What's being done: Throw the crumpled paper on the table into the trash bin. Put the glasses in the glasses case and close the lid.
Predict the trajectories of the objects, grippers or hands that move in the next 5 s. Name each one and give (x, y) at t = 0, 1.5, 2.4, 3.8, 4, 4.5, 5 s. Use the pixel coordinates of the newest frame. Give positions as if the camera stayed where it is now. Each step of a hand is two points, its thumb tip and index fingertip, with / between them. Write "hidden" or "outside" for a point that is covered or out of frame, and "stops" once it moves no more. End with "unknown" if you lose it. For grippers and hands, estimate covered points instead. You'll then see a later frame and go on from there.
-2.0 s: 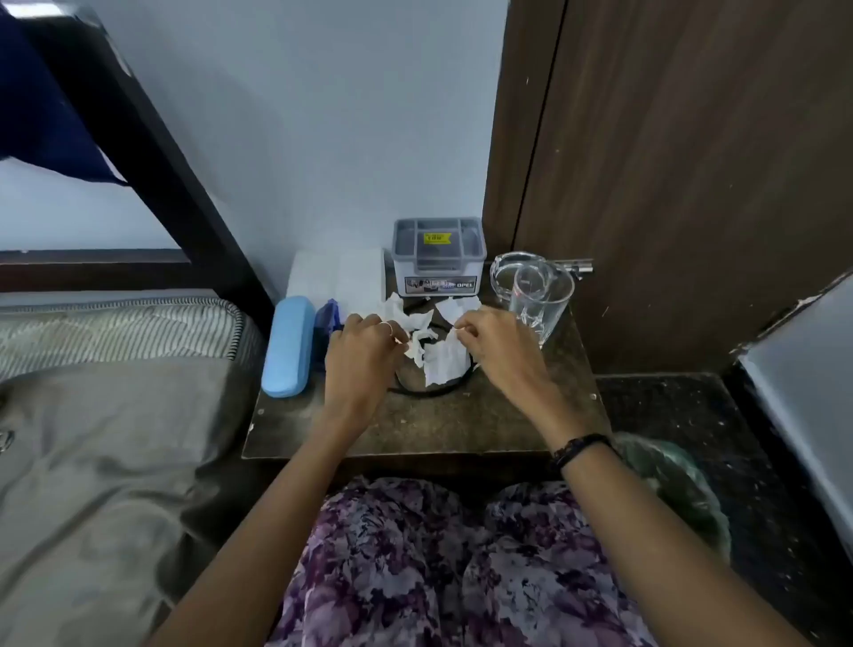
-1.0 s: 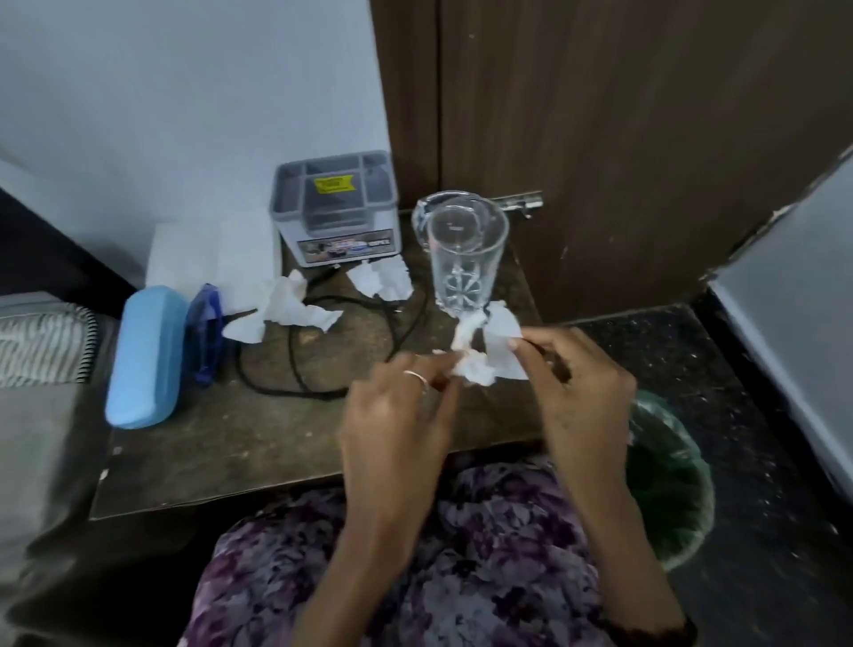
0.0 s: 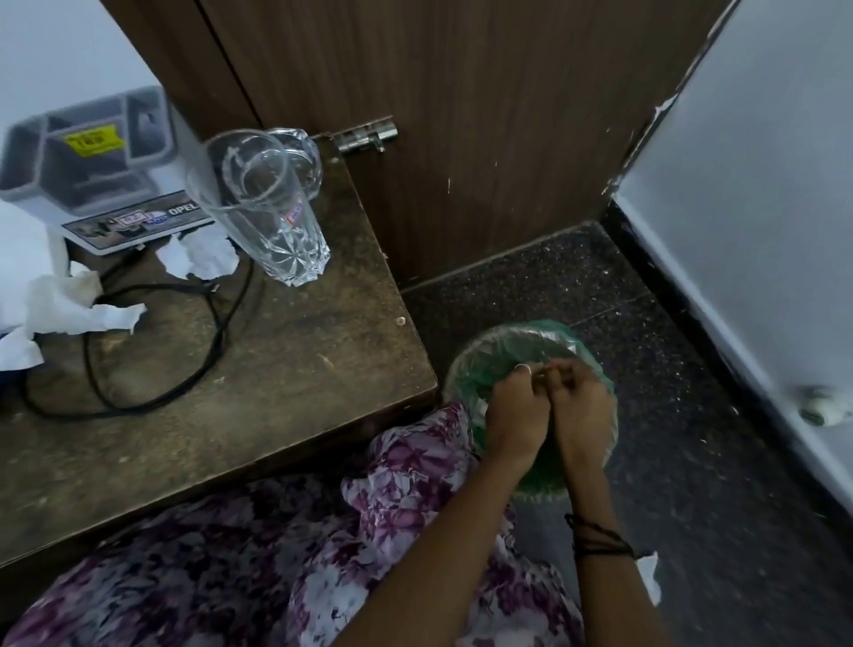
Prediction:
white paper scrap: (199, 252) (154, 266) (173, 296) hidden hidden hidden hidden
left hand: (534, 384)/(544, 378) (53, 307)/(39, 282) (54, 312)/(49, 289) (531, 406)/(525, 390) (548, 371)/(554, 363) (278, 338)/(287, 315) outside
right hand: (554, 369)/(546, 364) (131, 259)/(148, 253) (163, 288)/(173, 286) (547, 411)/(559, 399) (562, 384)/(552, 374) (289, 343)/(276, 333) (44, 345)/(38, 343)

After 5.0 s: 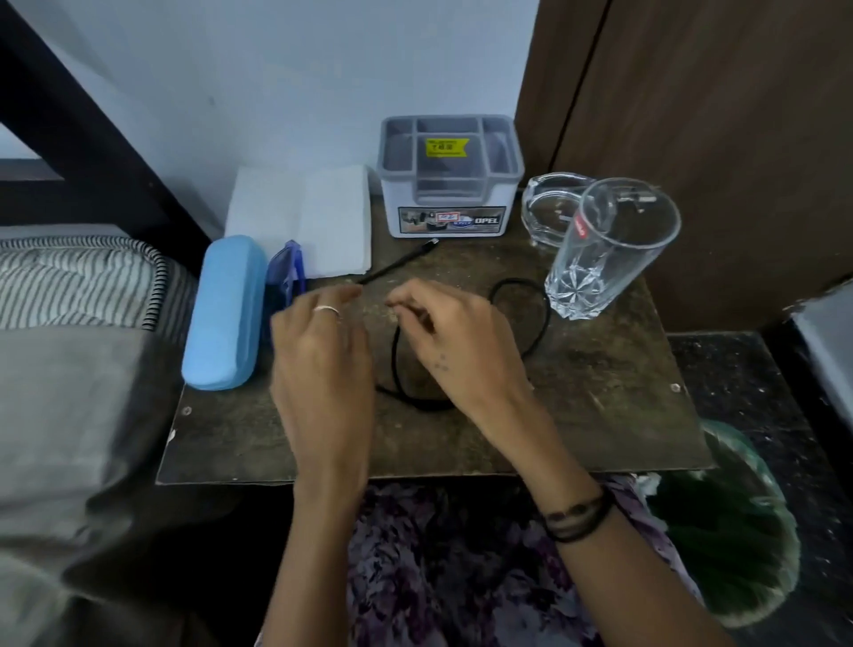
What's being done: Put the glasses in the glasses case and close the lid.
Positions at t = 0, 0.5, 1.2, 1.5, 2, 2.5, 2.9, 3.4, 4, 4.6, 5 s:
light blue glasses case: (225, 312) (227, 302) (436, 321) (490, 369) (486, 342) (470, 356) (491, 354) (478, 367) (478, 399) (480, 392) (477, 385)
left hand: (347, 315)/(347, 281) (255, 334)/(203, 304) (433, 371)/(367, 238) (491, 414)/(450, 299) (491, 357)/(423, 274) (402, 343)/(444, 363) (439, 356)/(458, 362) (474, 416)/(444, 342) (463, 438)/(436, 345) (451, 439)/(396, 307) (449, 436)/(404, 309)
right hand: (399, 308)/(390, 304) (325, 285)/(317, 283) (525, 296)/(515, 281) (554, 369)/(543, 350) (530, 360)/(543, 319) (526, 368)/(538, 306) (516, 403)/(481, 329) (490, 396)/(462, 321) (491, 431)/(485, 363) (493, 328)/(497, 304) (429, 295)/(434, 297)

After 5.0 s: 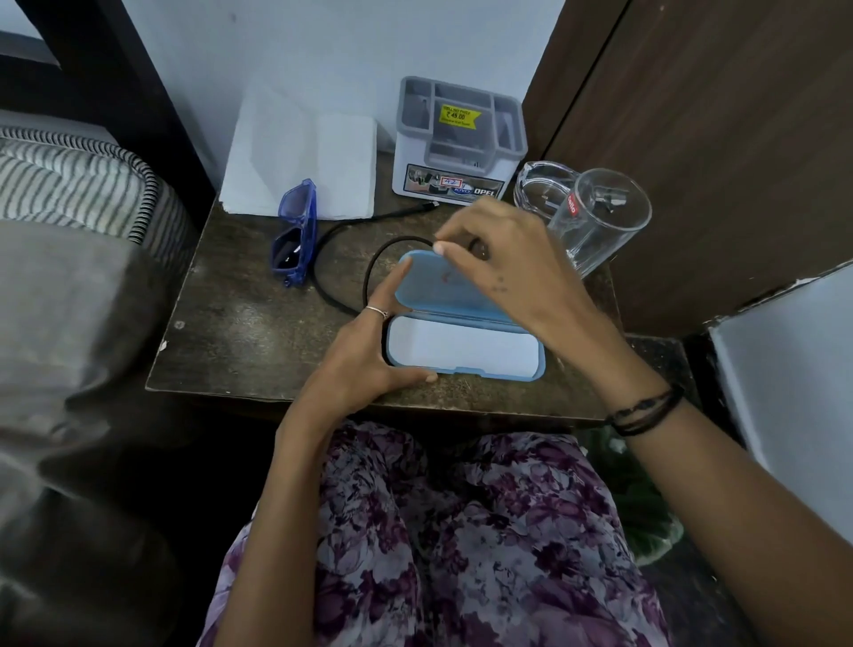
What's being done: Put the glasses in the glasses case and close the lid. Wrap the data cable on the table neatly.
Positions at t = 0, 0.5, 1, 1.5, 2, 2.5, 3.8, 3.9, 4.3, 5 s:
light blue glasses case: (467, 331) (476, 321) (463, 332) (472, 321) (467, 327) (460, 331) (260, 267) stops
blue sunglasses: (296, 232) (295, 233) (405, 221) (464, 344) (465, 343) hidden hidden hidden hidden hidden
black data cable: (380, 253) (380, 253) (380, 253) (380, 253) (380, 253) (380, 253) (380, 253) (380, 253) (380, 253) (412, 267)
left hand: (434, 374)/(411, 254) (428, 363)/(418, 308) (439, 373)/(416, 281) (430, 374)/(403, 291) (441, 370)/(392, 258) (457, 375)/(439, 270) (293, 297)/(229, 265) (291, 292)/(234, 265) (395, 287)/(394, 274) (458, 270)/(461, 264)
right hand: (439, 241)/(441, 246) (306, 218)/(319, 224) (409, 235)/(408, 241) (489, 327)/(472, 325) (510, 304)/(498, 279) (501, 354)/(500, 300) (273, 273)/(305, 231) (283, 279)/(304, 233) (489, 263)/(483, 246) (458, 254)/(459, 247)

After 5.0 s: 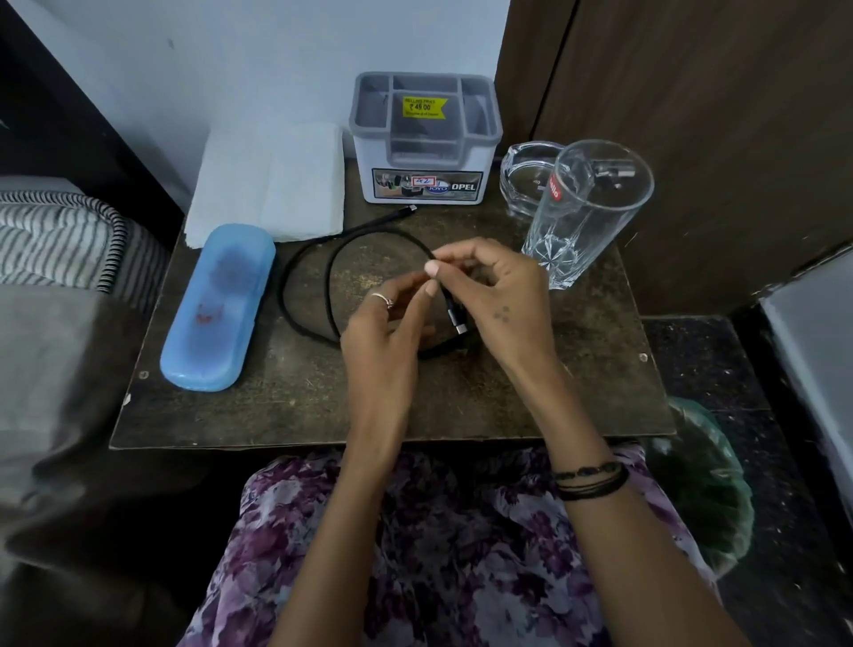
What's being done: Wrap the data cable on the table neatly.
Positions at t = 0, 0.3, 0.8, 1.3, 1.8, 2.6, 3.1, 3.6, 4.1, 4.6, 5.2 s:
black data cable: (380, 284) (393, 287) (411, 325) (358, 279) (342, 271) (371, 284) (367, 263) (336, 275) (340, 262) (328, 247) (332, 256)
left hand: (429, 282)/(435, 273) (408, 249)/(440, 249) (381, 232)/(429, 212) (380, 246)/(393, 236) (431, 270)/(418, 318) (353, 225)/(361, 184) (434, 255)/(435, 294) (420, 248)/(399, 311) (324, 211)/(361, 175) (263, 233)/(275, 197) (341, 238)/(339, 194)
right hand: (429, 263)/(429, 256) (469, 227)/(450, 234) (391, 251)/(368, 280) (373, 299)/(405, 326) (399, 243)/(444, 273) (406, 318)/(399, 322) (436, 256)/(451, 257) (448, 239)/(432, 196) (401, 301)/(412, 240) (424, 304)/(431, 261) (441, 260)/(431, 253)

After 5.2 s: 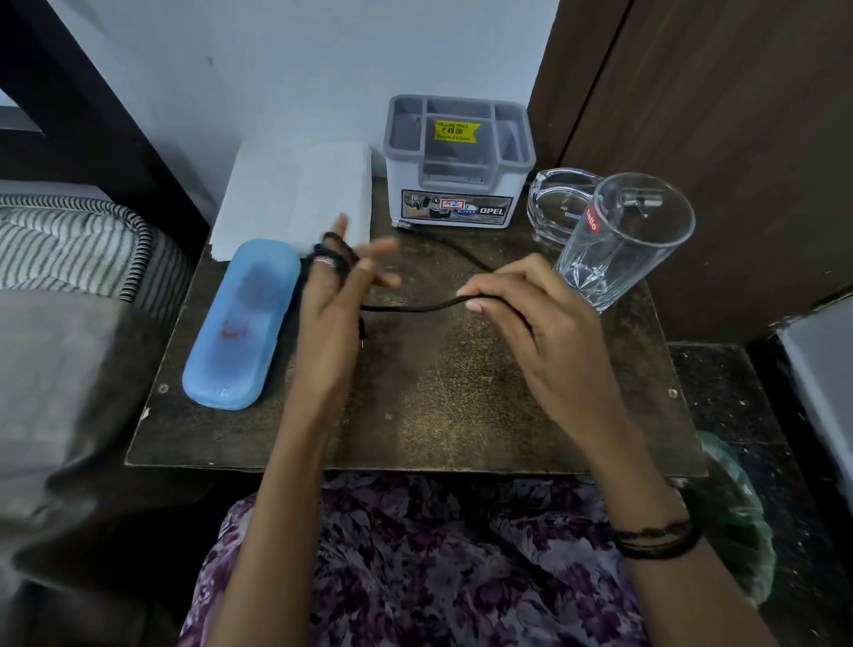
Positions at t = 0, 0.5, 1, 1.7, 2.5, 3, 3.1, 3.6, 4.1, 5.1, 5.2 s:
black data cable: (380, 291) (443, 295) (411, 299) (347, 283) (451, 325) (445, 322) (446, 319) (440, 306) (419, 304) (434, 317) (434, 320)
left hand: (371, 260)/(372, 216) (452, 277)/(494, 278) (408, 275)/(431, 267) (343, 240)/(352, 210) (464, 294)/(473, 343) (438, 263)/(455, 308) (441, 261)/(454, 308) (450, 276)/(452, 304) (425, 270)/(443, 281) (434, 301)/(446, 279) (427, 316)/(451, 278)
right hand: (476, 289)/(464, 280) (479, 277)/(464, 256) (466, 291)/(471, 296) (408, 354)/(399, 329) (470, 263)/(467, 235) (458, 268)/(452, 272) (453, 267)/(452, 281) (461, 277)/(454, 284) (449, 286)/(446, 270) (539, 249)/(513, 251) (538, 247)/(516, 247)

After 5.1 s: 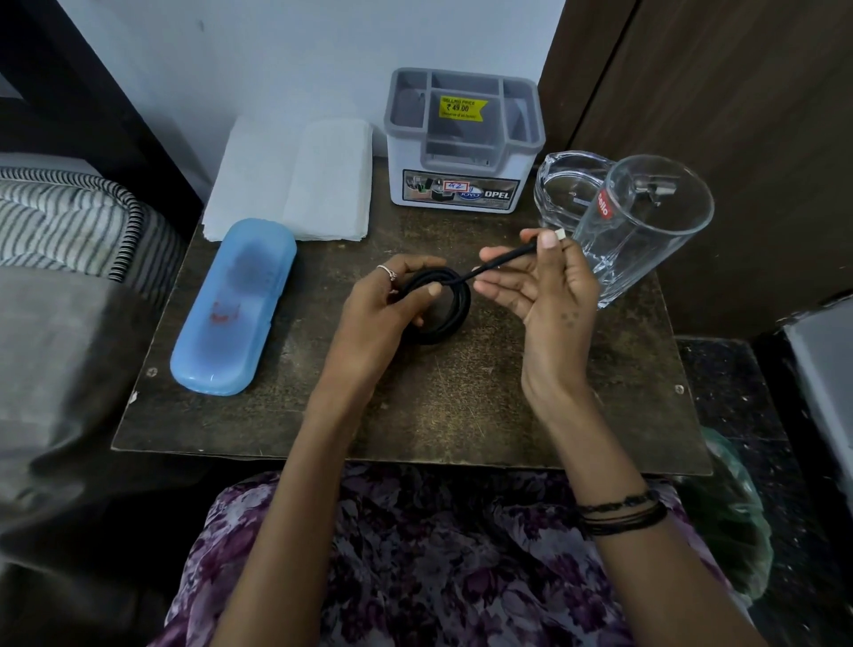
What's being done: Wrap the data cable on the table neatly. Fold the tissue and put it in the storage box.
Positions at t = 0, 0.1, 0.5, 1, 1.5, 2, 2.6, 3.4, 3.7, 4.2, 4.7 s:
black data cable: (435, 304) (435, 307) (422, 297) (421, 291) (434, 290) (427, 289) (425, 296) (431, 283) (405, 282) (371, 274) (344, 308)
left hand: (436, 287)/(448, 265) (428, 304)/(454, 264) (415, 283)/(425, 277) (409, 277)/(427, 269) (414, 277)/(430, 262) (408, 278)/(417, 263) (408, 281)/(418, 276) (431, 279)/(394, 248) (403, 290)/(386, 253) (341, 260)/(351, 240) (279, 208)/(221, 182)
right hand: (548, 234)/(519, 236) (546, 232)/(523, 232) (526, 232)/(518, 227) (454, 286)/(446, 273) (452, 292)/(444, 277) (407, 314)/(423, 276) (449, 283)/(440, 265) (456, 279)/(456, 279) (432, 262)/(431, 246) (404, 233)/(408, 235) (321, 191)/(369, 176)

